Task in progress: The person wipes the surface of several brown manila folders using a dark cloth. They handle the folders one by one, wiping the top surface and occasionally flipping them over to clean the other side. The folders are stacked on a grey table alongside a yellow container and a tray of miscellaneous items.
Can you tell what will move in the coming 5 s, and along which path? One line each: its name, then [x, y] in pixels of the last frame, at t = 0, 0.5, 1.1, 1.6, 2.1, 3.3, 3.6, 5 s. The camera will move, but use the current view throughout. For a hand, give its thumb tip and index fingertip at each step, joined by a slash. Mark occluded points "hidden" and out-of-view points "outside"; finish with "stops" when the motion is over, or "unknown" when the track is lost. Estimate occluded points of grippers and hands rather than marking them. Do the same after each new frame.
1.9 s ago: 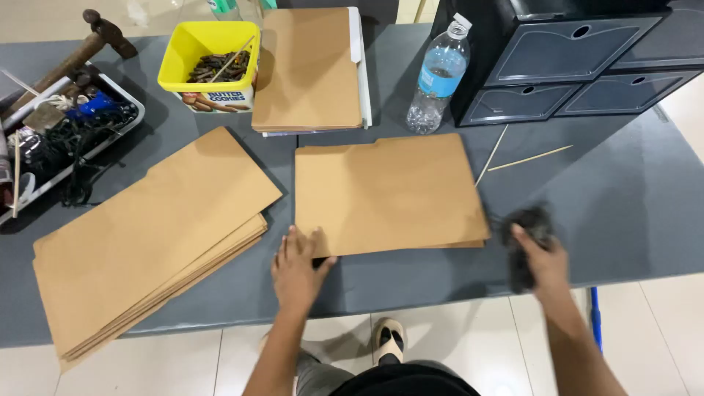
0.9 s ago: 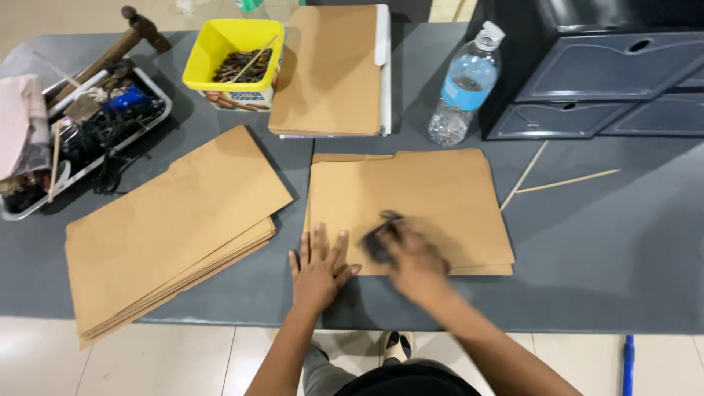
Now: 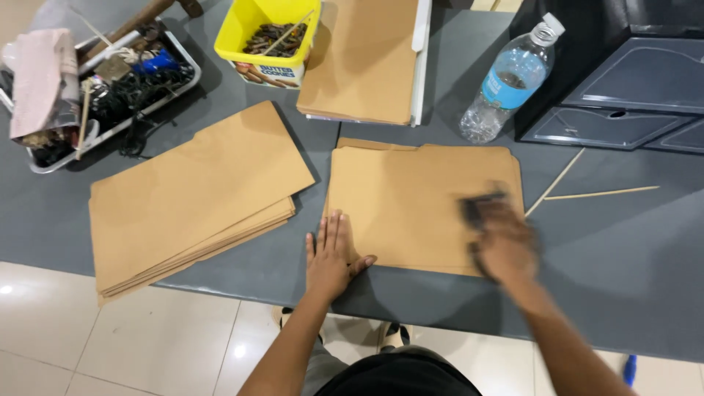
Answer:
dark grey cloth: [487, 218] [511, 211] [274, 206] [261, 210] [260, 163] [170, 234] [251, 199] [219, 213]
brown manila folder: [198, 196] [198, 196] [198, 196] [195, 202] [184, 200] [165, 199] [100, 119] [203, 212]
left hand: [375, 260]/[341, 216] [373, 255]/[365, 231] [182, 267]/[142, 268] [142, 259]/[126, 255] [143, 273]/[127, 255] [123, 255]/[120, 237] [137, 220]/[130, 208] [156, 266]/[153, 253]
right hand: [482, 234]/[486, 203] [514, 197]/[520, 178] [309, 159]/[315, 151] [296, 184]/[322, 163] [236, 195]/[235, 162] [174, 272]/[144, 238] [186, 163]/[205, 135] [213, 254]/[196, 232]

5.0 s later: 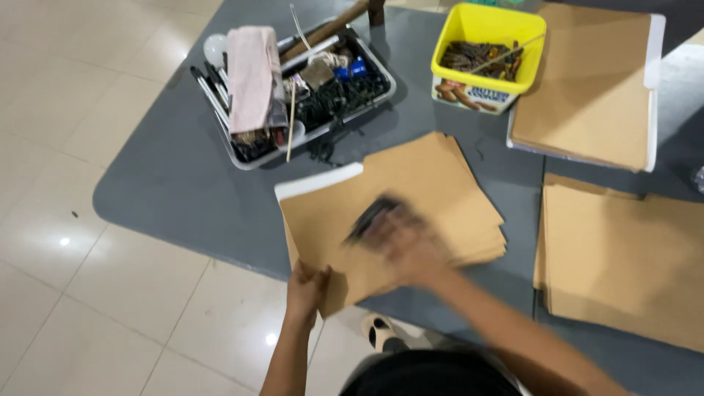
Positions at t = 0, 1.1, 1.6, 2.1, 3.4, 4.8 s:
dark grey cloth: [380, 220] outside outside outside outside outside
brown manila folder: [391, 220] [659, 279] [636, 265] [614, 258] [589, 280] [619, 271]
left hand: [328, 265]/[320, 250] outside/[631, 310] [596, 333]/[601, 294] [597, 324]/[600, 276] [539, 270]/[518, 260] [566, 266]/[535, 228]
right hand: [379, 263]/[366, 237] outside outside outside outside outside

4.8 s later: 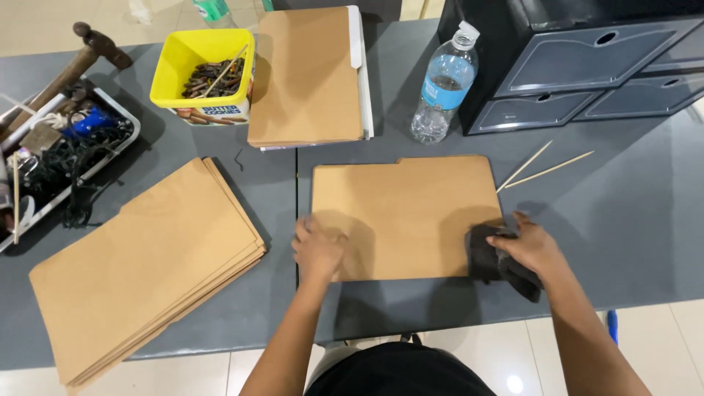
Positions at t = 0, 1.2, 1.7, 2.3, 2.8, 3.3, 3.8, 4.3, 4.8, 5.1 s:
dark grey cloth: [500, 259] [185, 231] [100, 271] [104, 256] [236, 190] [132, 292] outside [236, 207] [141, 269] [228, 191]
brown manila folder: [407, 220] [356, 208] stops
brown manila folder: [143, 266] [143, 266] [143, 266] [143, 266] [142, 243] [107, 250] [78, 276] [168, 252] [184, 250] [162, 256]
left hand: [343, 236]/[307, 213] [127, 297]/[99, 288] [137, 308]/[95, 302] [131, 306]/[90, 306] [126, 308]/[76, 305] [83, 315]/[58, 302] [88, 318]/[94, 298] [128, 308]/[131, 300] [142, 304]/[143, 296] [125, 306]/[129, 299]
right hand: [490, 241]/[517, 212] [213, 250]/[195, 214] [118, 291]/[82, 266] [117, 283]/[90, 255] [228, 208]/[229, 182] [160, 315]/[123, 287] [23, 261]/outside [230, 214]/[230, 190] [145, 289]/[132, 260] [216, 205]/[227, 182]

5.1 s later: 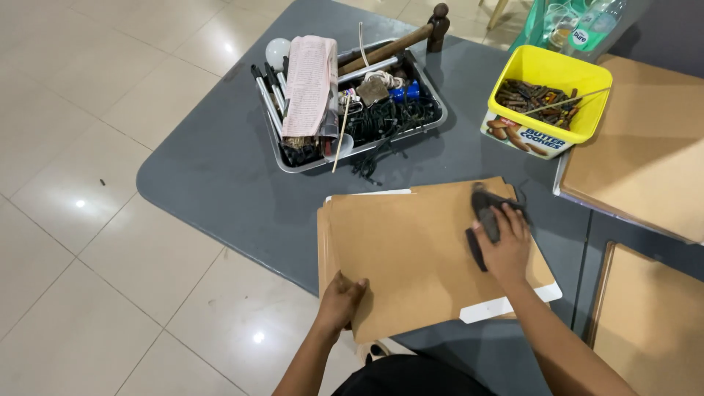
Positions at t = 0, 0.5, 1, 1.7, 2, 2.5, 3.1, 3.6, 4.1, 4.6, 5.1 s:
dark grey cloth: [489, 218] [493, 209] [513, 224] [511, 248] [545, 264] outside outside [694, 377] outside outside outside
brown manila folder: [435, 257] [440, 256] [437, 258] [459, 287] [497, 294] [699, 363] outside outside outside outside outside
left hand: [365, 277]/[357, 266] [375, 284]/[354, 261] [372, 287]/[361, 260] [363, 302]/[364, 267] [380, 287]/[384, 255] [461, 265]/[475, 253] [609, 356]/[599, 306] [613, 365]/[593, 306] [591, 346]/[579, 289] [588, 335]/[573, 283] [596, 330]/[577, 286]
right hand: [471, 225]/[489, 208] [469, 232]/[483, 203] [489, 243]/[497, 215] [493, 245]/[489, 173] [524, 257]/[525, 208] outside/[636, 393] outside outside outside outside outside

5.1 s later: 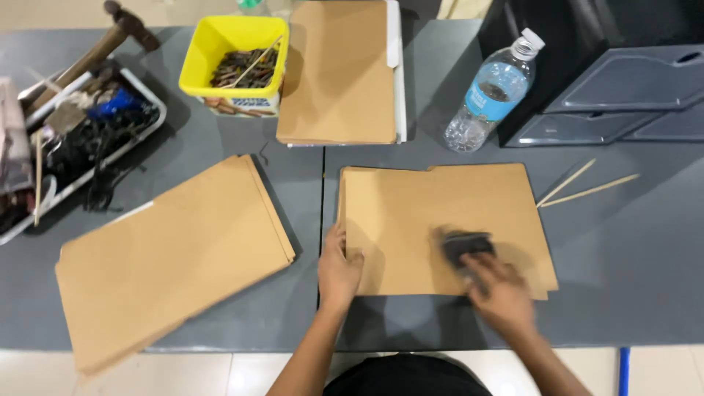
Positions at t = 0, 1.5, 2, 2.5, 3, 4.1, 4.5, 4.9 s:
dark grey cloth: [468, 253] [195, 238] [223, 193] [164, 274] [188, 240] [167, 245] [204, 261] [170, 272]
brown manila folder: [445, 231] [365, 222] stops
left hand: [359, 252]/[336, 222] [133, 319]/[100, 314] [118, 324]/[87, 322] [146, 280]/[168, 266] [137, 282]/[141, 268] [128, 301]/[121, 284] [181, 309]/[145, 297] [141, 301]/[151, 286]
right hand: [467, 289]/[461, 259] [241, 211]/[253, 175] [228, 207]/[217, 186] [200, 251]/[211, 224] [201, 228]/[201, 215] [174, 209]/[157, 206] [242, 234]/[243, 227] [193, 332]/[172, 304]

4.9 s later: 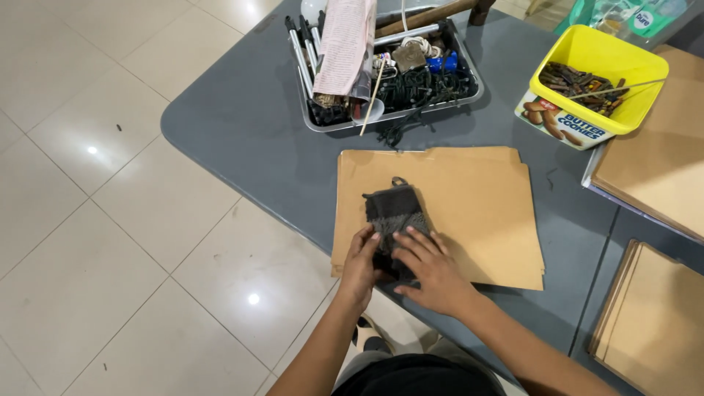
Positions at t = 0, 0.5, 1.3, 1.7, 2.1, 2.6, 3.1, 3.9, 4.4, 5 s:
dark grey cloth: [395, 225] [399, 214] [367, 223] [501, 185] [363, 224] [365, 248] [510, 255] [511, 217] [509, 202] [593, 301]
brown manila folder: [438, 216] [438, 216] [438, 216] [429, 208] [434, 201] [430, 198] [444, 193] [461, 233] [455, 219] [501, 161]
left hand: [376, 237]/[375, 227] [345, 249]/[331, 235] [343, 247]/[333, 237] [345, 248]/[332, 235] [347, 248]/[336, 234] [337, 236]/[326, 223] [389, 218]/[412, 201] [379, 244]/[370, 231] [385, 244]/[383, 227] [471, 232]/[473, 178]
right hand: [399, 290]/[396, 256] [414, 202]/[435, 161] [357, 251]/[367, 192] [476, 199]/[510, 175] [379, 224]/[390, 191] [349, 284]/[362, 228] [505, 275]/[521, 248] [487, 227]/[512, 213] [498, 217]/[521, 201] [550, 287]/[571, 275]

